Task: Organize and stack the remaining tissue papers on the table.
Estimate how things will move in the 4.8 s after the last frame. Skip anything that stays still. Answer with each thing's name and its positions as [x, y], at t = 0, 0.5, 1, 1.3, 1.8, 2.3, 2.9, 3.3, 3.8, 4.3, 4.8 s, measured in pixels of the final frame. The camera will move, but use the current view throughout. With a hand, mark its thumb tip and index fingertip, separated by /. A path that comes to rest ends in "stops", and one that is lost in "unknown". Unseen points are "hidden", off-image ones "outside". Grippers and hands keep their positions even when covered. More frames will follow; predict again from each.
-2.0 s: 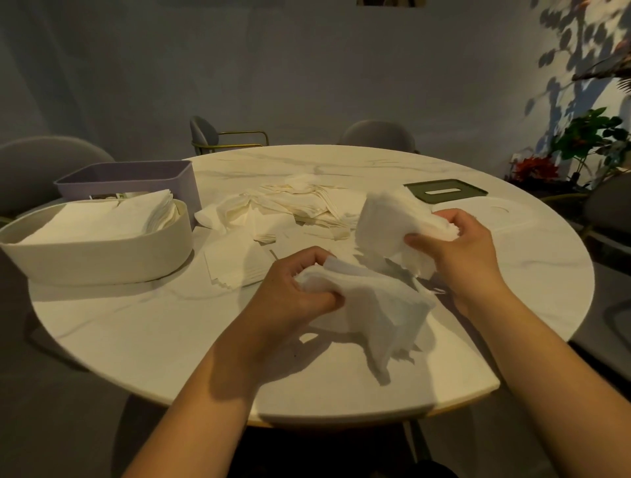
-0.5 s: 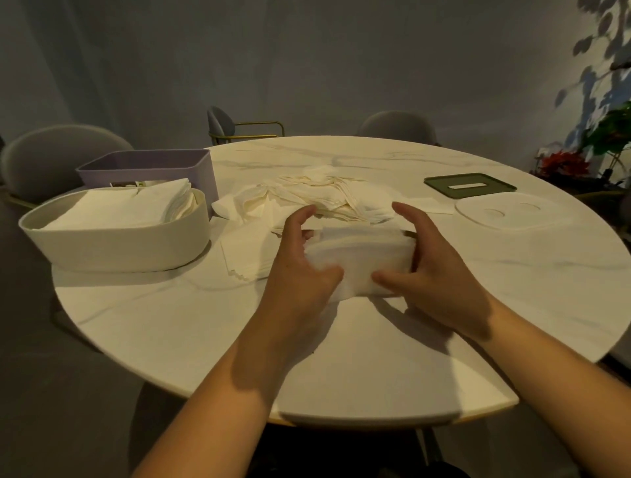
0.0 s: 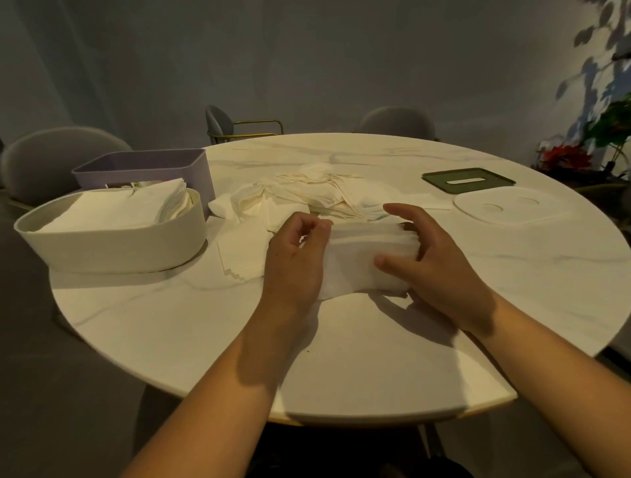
stack of white tissues: [361, 260] [362, 259] [356, 261] [360, 261] [361, 263] [360, 265] [357, 263] [378, 241] [353, 282] [355, 284] [360, 281]
left hand: [325, 218]/[334, 231] [315, 219]/[326, 218] [283, 195]/[326, 200] [338, 240]/[320, 209] [310, 246]/[311, 242] [309, 238]/[309, 236] [279, 224]/[281, 227] [247, 225]/[242, 221] [311, 239]/[321, 224] [331, 245]/[355, 240] [370, 269]/[371, 238]
right hand: [372, 252]/[385, 200] [380, 249]/[389, 204] [386, 242]/[377, 210] [376, 262]/[384, 207] [385, 262]/[383, 220] [364, 268]/[362, 233] [366, 257]/[362, 245] [388, 237]/[393, 217] [365, 280]/[355, 251] [364, 278]/[357, 229] [368, 277]/[379, 254]

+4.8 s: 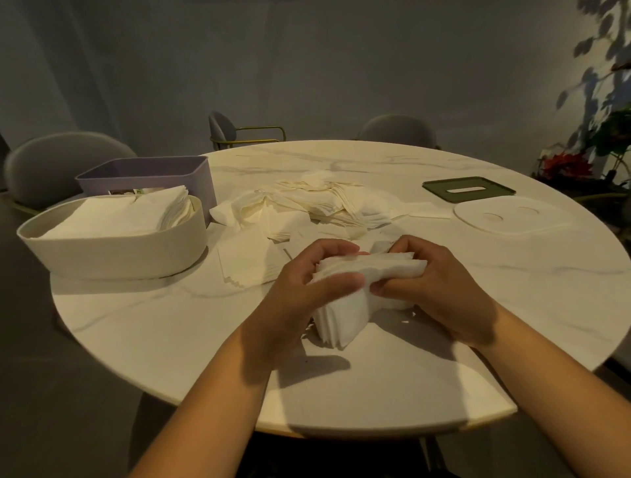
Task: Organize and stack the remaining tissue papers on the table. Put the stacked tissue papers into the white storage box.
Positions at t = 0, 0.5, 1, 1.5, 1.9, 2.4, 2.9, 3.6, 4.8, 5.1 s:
stack of white tissues: [359, 291] [359, 286] [362, 278] [361, 282] [339, 242] [224, 200] [80, 165] [91, 216] stops
left hand: [369, 280]/[370, 249] [348, 283]/[338, 228] [357, 300]/[347, 228] [339, 274]/[318, 219] [333, 256]/[318, 215] [212, 187]/[214, 177] [65, 163]/[76, 155] [79, 205]/[74, 182] [251, 182]/[261, 167] [298, 218]/[302, 210]
right hand: [367, 286]/[378, 264] [368, 285]/[364, 258] [363, 283]/[381, 217] [368, 271]/[382, 212] [355, 204]/[362, 189] [211, 153]/[228, 138] [81, 174]/[86, 177] [86, 190]/[118, 185] [272, 179]/[273, 181] [341, 207]/[337, 211]

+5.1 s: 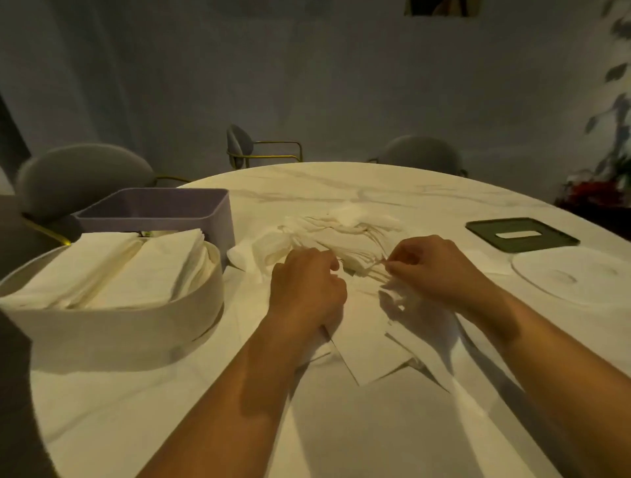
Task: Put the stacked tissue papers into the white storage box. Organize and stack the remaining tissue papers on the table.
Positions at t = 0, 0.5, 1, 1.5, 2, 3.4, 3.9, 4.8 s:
small bunch of white tissues: [380, 276] [383, 292] [393, 266] [417, 239] [399, 250] [360, 274] [368, 276] [368, 282]
left hand: [333, 271]/[337, 258] [332, 272]/[338, 265] [334, 262]/[336, 244] [360, 232]/[373, 228] [374, 215]/[392, 234] [336, 241]/[375, 243] [333, 239]/[370, 241] [325, 232]/[374, 244]
right hand: [387, 262]/[381, 265] [387, 298]/[381, 273] [419, 255]/[410, 260] [433, 238]/[425, 241] [386, 250]/[390, 230] [372, 302]/[368, 274] [375, 308]/[372, 284] [417, 224]/[408, 226]

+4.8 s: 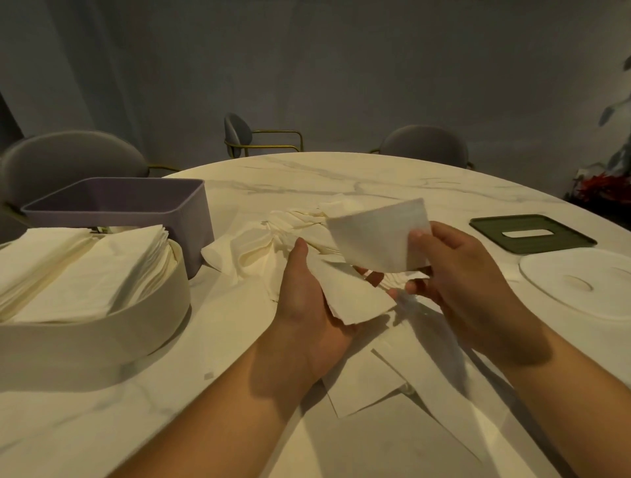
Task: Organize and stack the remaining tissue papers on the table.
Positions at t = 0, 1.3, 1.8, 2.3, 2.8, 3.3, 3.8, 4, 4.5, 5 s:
small bunch of white tissues: [351, 288] [322, 279] [326, 279] [354, 293] [354, 290] [274, 260] [276, 264] [276, 265] [280, 268] [291, 270]
white tissue sheet: [440, 384] [436, 374] [447, 278] [362, 262] [354, 258] hidden hidden hidden hidden hidden
left hand: [304, 230]/[362, 243] [305, 234]/[333, 237] [285, 216]/[338, 234] [323, 227]/[379, 241] [313, 223]/[381, 242] [211, 212]/[286, 218] [228, 213]/[304, 223] [231, 217]/[303, 230] [240, 222]/[299, 228] [258, 220]/[312, 231]
right hand: [410, 222]/[399, 225] [404, 332]/[414, 330] [461, 232]/[460, 232] [347, 296]/[351, 244] [357, 276]/[347, 271] [379, 305]/[390, 292] [385, 314]/[386, 308] [387, 293]/[407, 295] [392, 295]/[401, 300] [410, 275]/[407, 269]

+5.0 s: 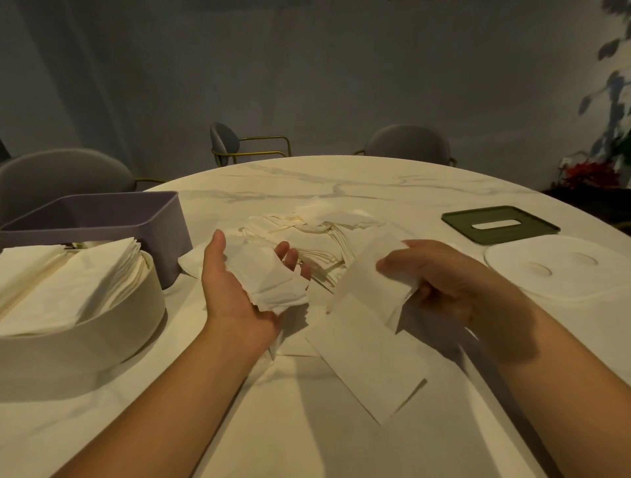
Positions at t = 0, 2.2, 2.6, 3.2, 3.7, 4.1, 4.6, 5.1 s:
small bunch of white tissues: [258, 273] hidden [312, 297] [327, 316] [322, 274] [338, 263] [360, 301] [338, 292]
white tissue sheet: [369, 360] [303, 296] [367, 226] hidden hidden hidden hidden hidden
right hand: [373, 271]/[371, 265] [308, 313]/[300, 264] [363, 214]/[372, 208] [308, 263]/[296, 282] [323, 280]/[327, 260] [355, 251]/[369, 230] [368, 296]/[396, 232] [375, 311]/[391, 294]

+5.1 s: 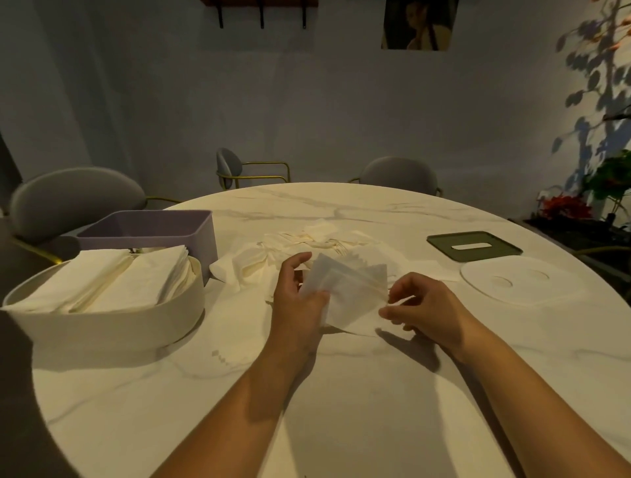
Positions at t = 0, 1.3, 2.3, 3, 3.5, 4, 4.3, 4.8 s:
small bunch of white tissues: [345, 292] [355, 300] [367, 307] [365, 309] [368, 310] [369, 308] [366, 295] [369, 304]
left hand: [333, 285]/[313, 246] [352, 307]/[336, 253] [352, 304]/[347, 260] [354, 307]/[347, 259] [351, 307]/[352, 276] [356, 305]/[348, 255] [345, 293]/[337, 250] [351, 306]/[356, 275]
right hand: [373, 308]/[385, 296] [378, 287]/[378, 286] [370, 295]/[371, 260] [370, 296]/[374, 265] [393, 282]/[389, 282] [383, 294]/[391, 277] [387, 295]/[387, 258] [391, 320]/[404, 298]

